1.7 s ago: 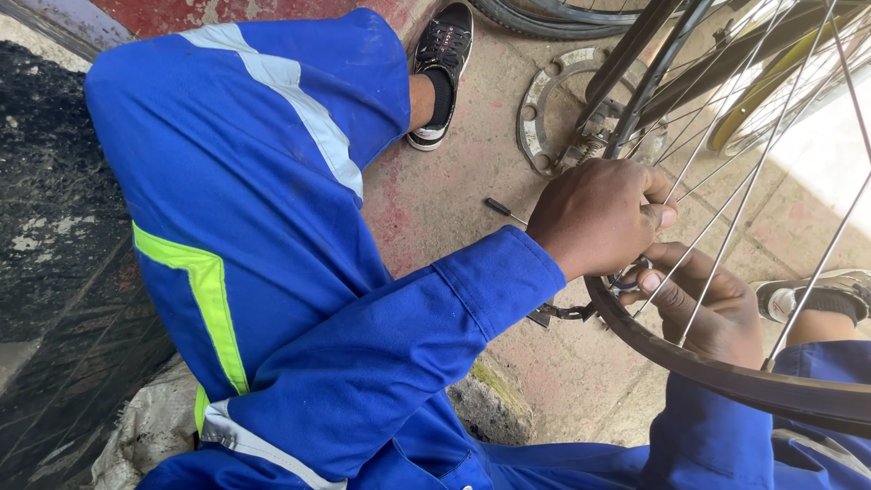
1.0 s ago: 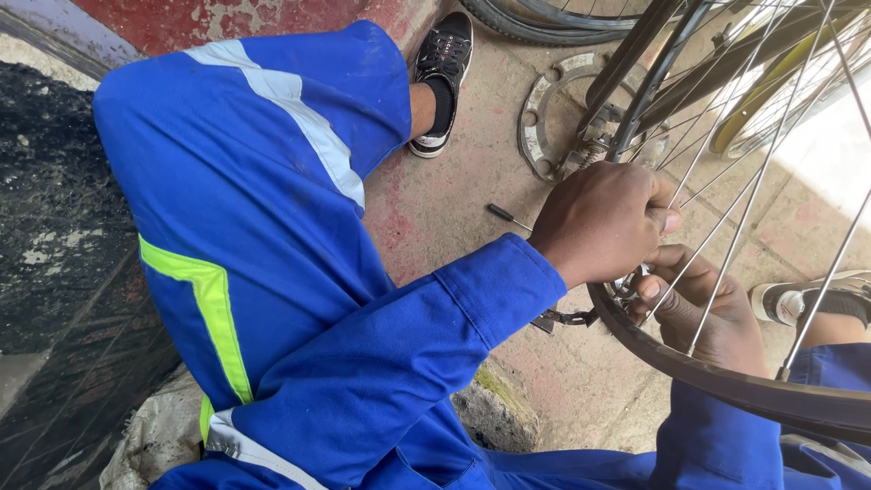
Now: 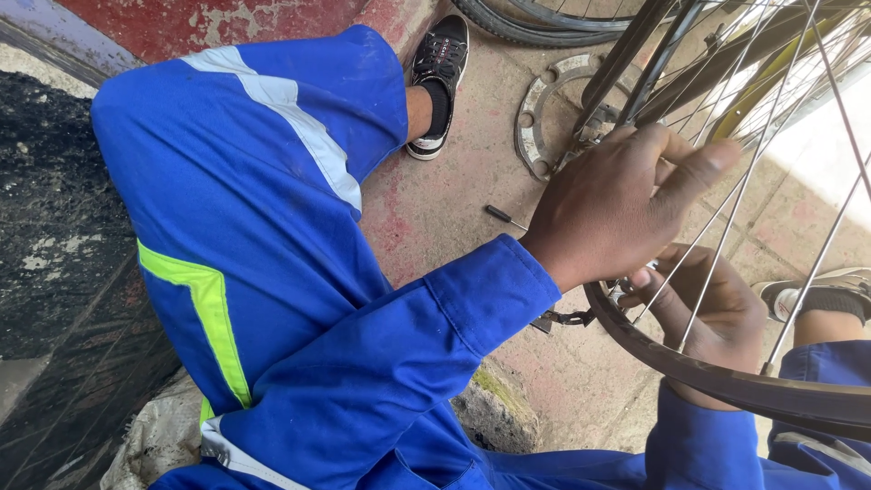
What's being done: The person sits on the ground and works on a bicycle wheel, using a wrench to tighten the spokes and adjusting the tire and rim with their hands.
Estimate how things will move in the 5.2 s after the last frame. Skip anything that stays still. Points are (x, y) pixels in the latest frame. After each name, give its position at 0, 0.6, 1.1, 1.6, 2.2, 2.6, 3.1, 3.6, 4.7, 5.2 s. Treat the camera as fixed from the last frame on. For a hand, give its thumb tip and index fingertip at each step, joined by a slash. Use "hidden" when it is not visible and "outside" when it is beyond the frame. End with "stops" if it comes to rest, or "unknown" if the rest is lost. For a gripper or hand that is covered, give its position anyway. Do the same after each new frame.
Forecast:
small round metal spoke wrench: (634, 279) (685, 263) (682, 264) (674, 262) (675, 263) (676, 267) (671, 265) (666, 268) (663, 271) (622, 281)
left hand: (716, 165)/(679, 164) (668, 192)/(647, 175) (655, 168)/(654, 170) (687, 158)/(685, 193) (703, 142)/(670, 198) (686, 132)/(671, 174) (707, 161)/(673, 177) (708, 194)/(691, 195) (672, 196)/(656, 196) (681, 204)/(670, 209)
right hand: (640, 281)/(657, 256) (713, 261)/(712, 246) (709, 259)/(708, 246) (700, 257)/(700, 245) (702, 259)/(699, 246) (702, 261)/(701, 247) (697, 259)/(694, 246) (695, 261)/(691, 247) (692, 263)/(689, 252) (641, 286)/(643, 257)

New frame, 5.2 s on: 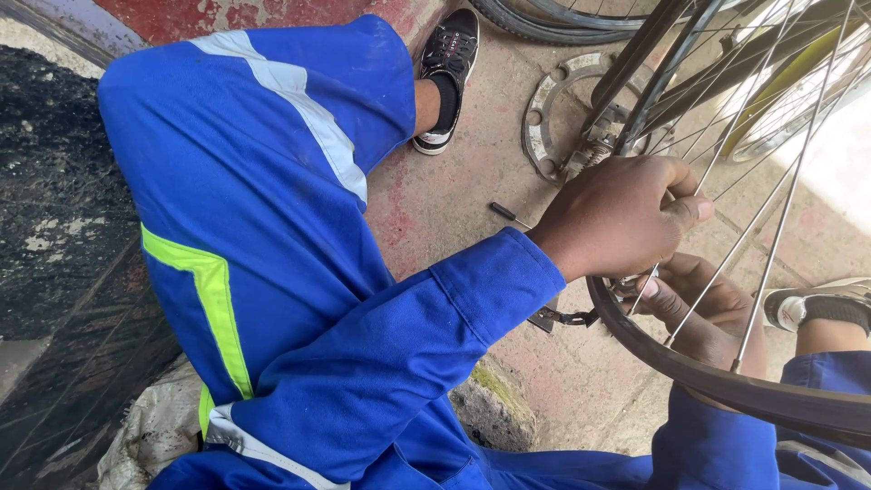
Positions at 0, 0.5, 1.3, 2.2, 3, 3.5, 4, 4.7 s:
small round metal spoke wrench: (630, 284) (631, 287) (633, 288) (634, 289) (643, 293) (634, 287) (637, 296) (687, 282)
left hand: (695, 209)/(684, 214) (692, 208)/(666, 236) (700, 211)/(683, 238) (704, 213)/(694, 223) (723, 216)/(699, 235) (704, 209)/(688, 229) (714, 214)/(689, 236) (811, 210)/(785, 229)
right hand: (649, 290)/(651, 261) (640, 301)/(649, 270) (646, 300)/(657, 259) (647, 296)/(664, 256) (659, 313)/(652, 259) (669, 295)/(676, 263) (667, 286)/(668, 272) (715, 283)/(720, 266)

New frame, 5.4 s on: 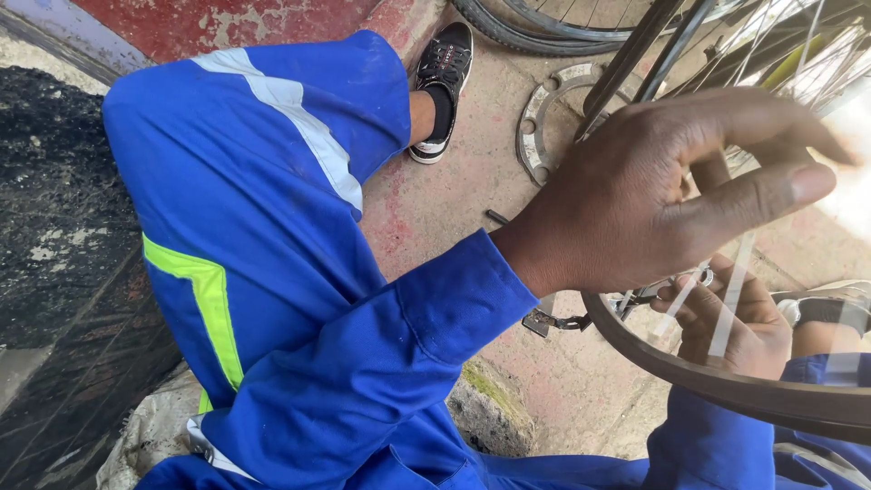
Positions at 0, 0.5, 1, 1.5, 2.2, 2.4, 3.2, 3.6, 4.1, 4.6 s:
small round metal spoke wrench: (695, 279) (690, 279) (685, 278) (682, 277) (680, 277) (681, 277) (651, 276) (622, 294) stops
left hand: (803, 189)/(838, 158) (841, 226)/(818, 215) (675, 204)/(678, 194) (651, 204)/(653, 194) (710, 210)/(675, 227) (749, 211)/(707, 228) (689, 212)/(673, 225) (726, 213)/(702, 227) (718, 213)/(692, 230) (733, 212)/(695, 235)
right hand: (700, 283)/(712, 259) (696, 284)/(707, 268) (697, 285)/(711, 260) (698, 280)/(709, 260) (696, 283)/(701, 258) (694, 281)/(699, 258) (675, 282)/(679, 256) (648, 290)/(650, 261) (638, 287)/(640, 265) (636, 292)/(632, 270)

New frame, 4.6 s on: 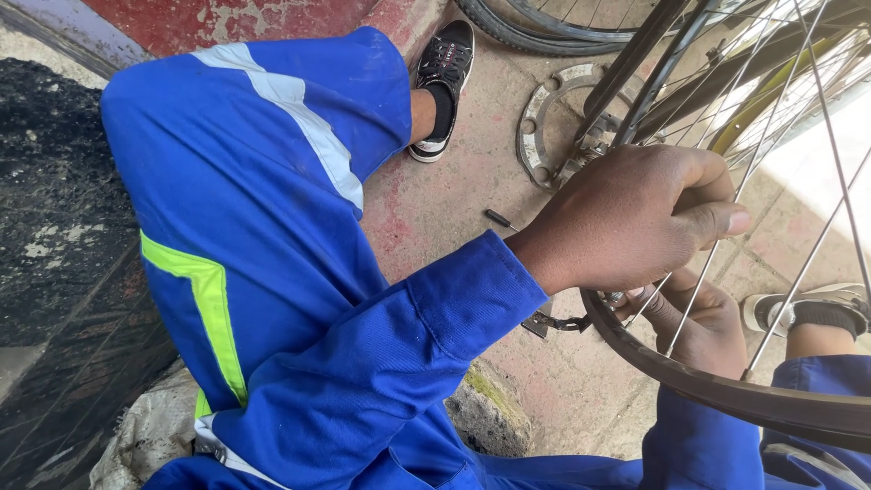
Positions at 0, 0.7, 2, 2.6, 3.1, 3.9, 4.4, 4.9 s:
small round metal spoke wrench: (616, 297) (630, 302) (728, 361) (638, 298) (633, 304) (627, 305) stops
left hand: (737, 215)/(698, 237) (735, 217)/(700, 239) (743, 219)/(677, 181) (699, 213)/(672, 231) (712, 228)/(683, 242) (714, 228)/(702, 211) (714, 231)/(702, 213) (704, 230)/(692, 223)
right hand: (636, 294)/(632, 271) (631, 293)/(632, 277) (742, 358)/(755, 333) (657, 292)/(673, 277) (648, 295)/(660, 283) (642, 298)/(652, 280) (643, 307)/(644, 258) (653, 283)/(656, 277)

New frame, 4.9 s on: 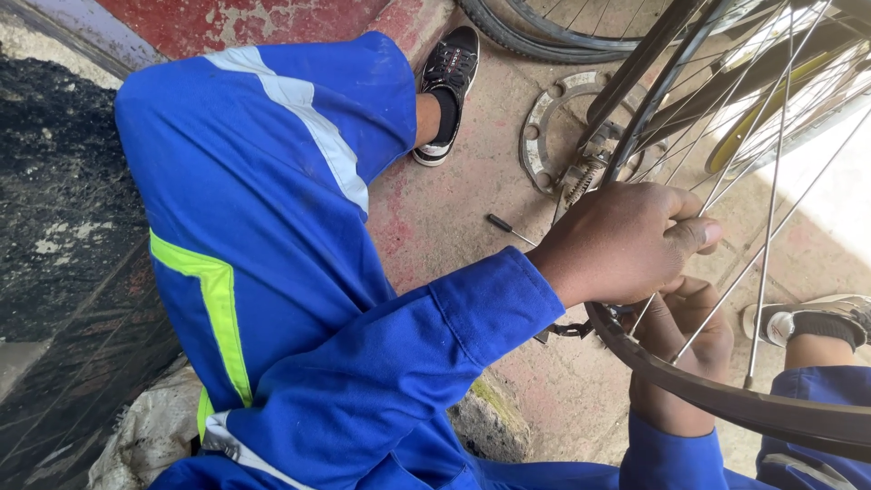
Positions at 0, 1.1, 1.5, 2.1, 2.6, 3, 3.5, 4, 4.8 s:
small round metal spoke wrench: (622, 312) (672, 295) (667, 295) (659, 296) (659, 296) (658, 298) (652, 298) (655, 296) (631, 294)
left hand: (706, 237)/(693, 230) (757, 146)/(776, 175) (844, 226)/(859, 220) (740, 197)/(659, 238) (656, 198)/(652, 194) (672, 214)/(656, 210) (702, 217)/(684, 214) (672, 221)/(652, 206) (676, 229)/(671, 225)
right hand: (654, 289)/(657, 283) (695, 299)/(697, 277) (693, 300)/(696, 287) (691, 298)/(684, 279) (688, 295)/(686, 276) (690, 297)/(684, 276) (685, 294)/(683, 275) (682, 293)/(679, 274) (645, 297)/(652, 273)

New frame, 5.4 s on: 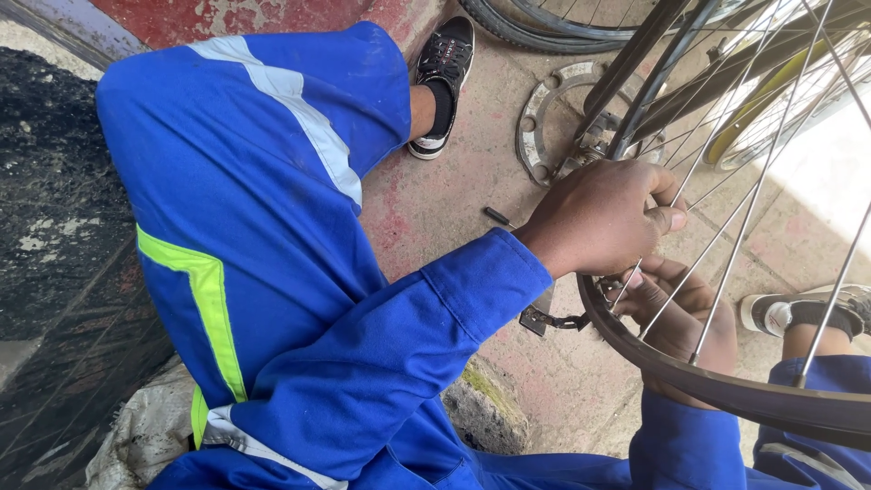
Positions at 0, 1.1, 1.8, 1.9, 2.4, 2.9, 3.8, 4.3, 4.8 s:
bicycle wheel with bare dark rim: (746, 211) (746, 207) (745, 207) (747, 208) (747, 209) (755, 215) (753, 218) (752, 216) (773, 232)
small round metal spoke wrench: (614, 286) (620, 286) (618, 286) (619, 286) (619, 287) (621, 289) (649, 289) (652, 287) (689, 290)
left hand: (670, 218)/(666, 214) (673, 216)/(664, 225) (684, 215)/(675, 227) (678, 217)/(671, 231) (679, 220)/(672, 218) (679, 217)/(673, 218) (638, 196)/(643, 181) (647, 210)/(652, 201) (630, 210)/(639, 195)
right hand: (642, 279)/(643, 261) (636, 289)/(642, 267) (618, 286)/(636, 271) (617, 288)/(634, 267) (634, 285)/(651, 264) (651, 280)/(657, 272) (676, 279)/(691, 283) (675, 277)/(683, 277) (718, 281)/(728, 285)

